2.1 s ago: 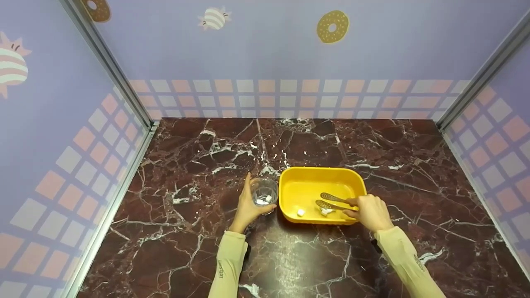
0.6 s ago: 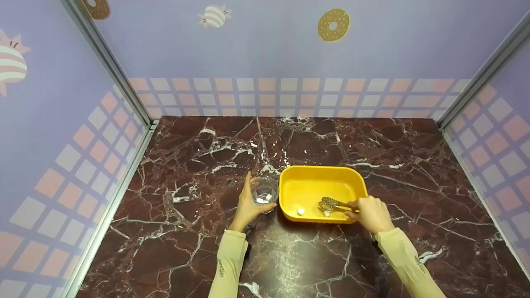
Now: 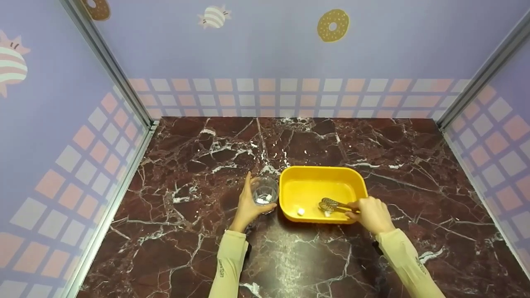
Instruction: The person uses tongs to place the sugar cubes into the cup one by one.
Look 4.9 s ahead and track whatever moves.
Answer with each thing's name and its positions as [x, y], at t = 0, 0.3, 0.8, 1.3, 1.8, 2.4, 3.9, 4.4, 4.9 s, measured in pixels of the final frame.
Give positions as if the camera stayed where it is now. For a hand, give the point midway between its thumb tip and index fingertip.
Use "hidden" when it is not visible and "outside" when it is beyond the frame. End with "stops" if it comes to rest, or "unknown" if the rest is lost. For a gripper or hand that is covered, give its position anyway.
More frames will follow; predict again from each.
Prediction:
metal tongs with perforated tips: [341, 206] [342, 205] [343, 202] [341, 198] [340, 193] [335, 189] [299, 185] [288, 187] [285, 188]
right hand: [343, 208] [344, 207] [346, 203] [344, 198] [342, 193] [338, 190] [304, 186] [293, 188] [289, 189]

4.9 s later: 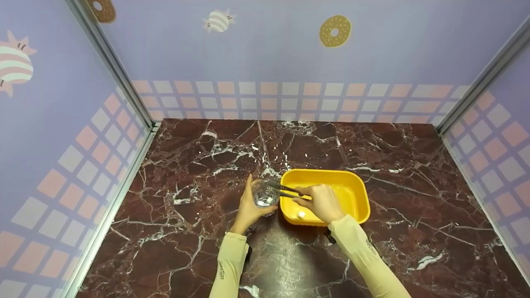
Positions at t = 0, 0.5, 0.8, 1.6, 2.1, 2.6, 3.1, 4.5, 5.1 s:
metal tongs with perforated tips: [287, 191] [287, 191] [290, 191] [308, 188] [318, 192] [321, 197] [322, 203] [319, 211] [319, 212]
right hand: [290, 192] [291, 192] [293, 192] [311, 189] [322, 194] [324, 198] [324, 205] [322, 215] [321, 214]

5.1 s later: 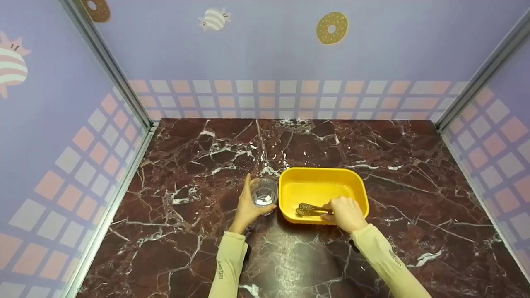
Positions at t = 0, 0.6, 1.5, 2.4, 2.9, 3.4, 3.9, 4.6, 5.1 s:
metal tongs with perforated tips: [317, 210] [319, 208] [321, 199] [312, 189] [306, 186] [293, 184] [285, 189] [285, 189] [301, 186]
white sugar cube: hidden hidden hidden [293, 183] [287, 180] [274, 179] hidden hidden hidden
right hand: [320, 212] [320, 210] [323, 200] [315, 190] [309, 187] [297, 186] [289, 190] [289, 190] [303, 187]

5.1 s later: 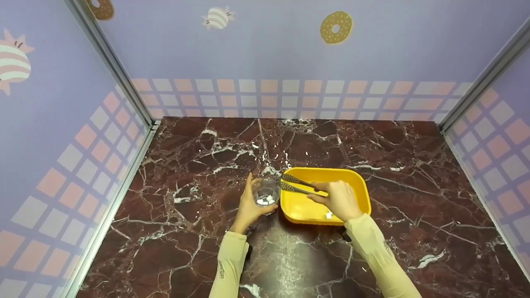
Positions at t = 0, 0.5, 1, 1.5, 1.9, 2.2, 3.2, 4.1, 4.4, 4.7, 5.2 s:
metal tongs with perforated tips: [303, 186] [319, 184] [333, 186] [345, 190] [352, 195] [356, 199] [356, 206] stops
right hand: [305, 187] [323, 185] [337, 187] [347, 190] [355, 196] [359, 199] [358, 207] [357, 208] [357, 207] stops

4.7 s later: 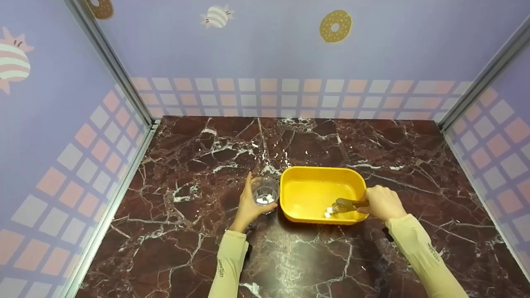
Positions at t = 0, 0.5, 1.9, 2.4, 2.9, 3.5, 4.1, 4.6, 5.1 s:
metal tongs with perforated tips: [354, 204] [353, 203] [348, 193] [342, 190] [333, 185] [317, 182] [303, 183] [294, 185] [299, 184]
white sugar cube: [335, 206] [334, 204] hidden hidden [311, 182] [295, 179] [281, 180] hidden hidden
right hand: [356, 204] [356, 202] [352, 193] [346, 191] [339, 186] [323, 182] [308, 183] [298, 185] [302, 184]

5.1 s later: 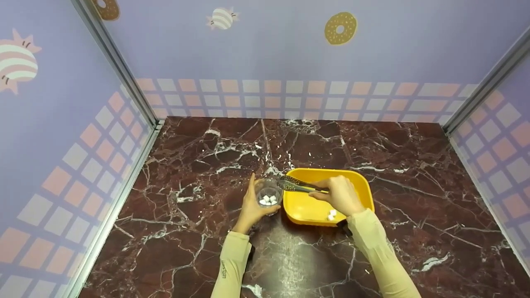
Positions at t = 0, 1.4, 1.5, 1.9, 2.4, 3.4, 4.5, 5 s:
metal tongs with perforated tips: [302, 186] [338, 191] [341, 193] [349, 198] [352, 206] [351, 211] [352, 208] [351, 203]
right hand: [306, 186] [341, 191] [343, 192] [353, 198] [356, 205] [353, 211] [355, 207] [355, 203]

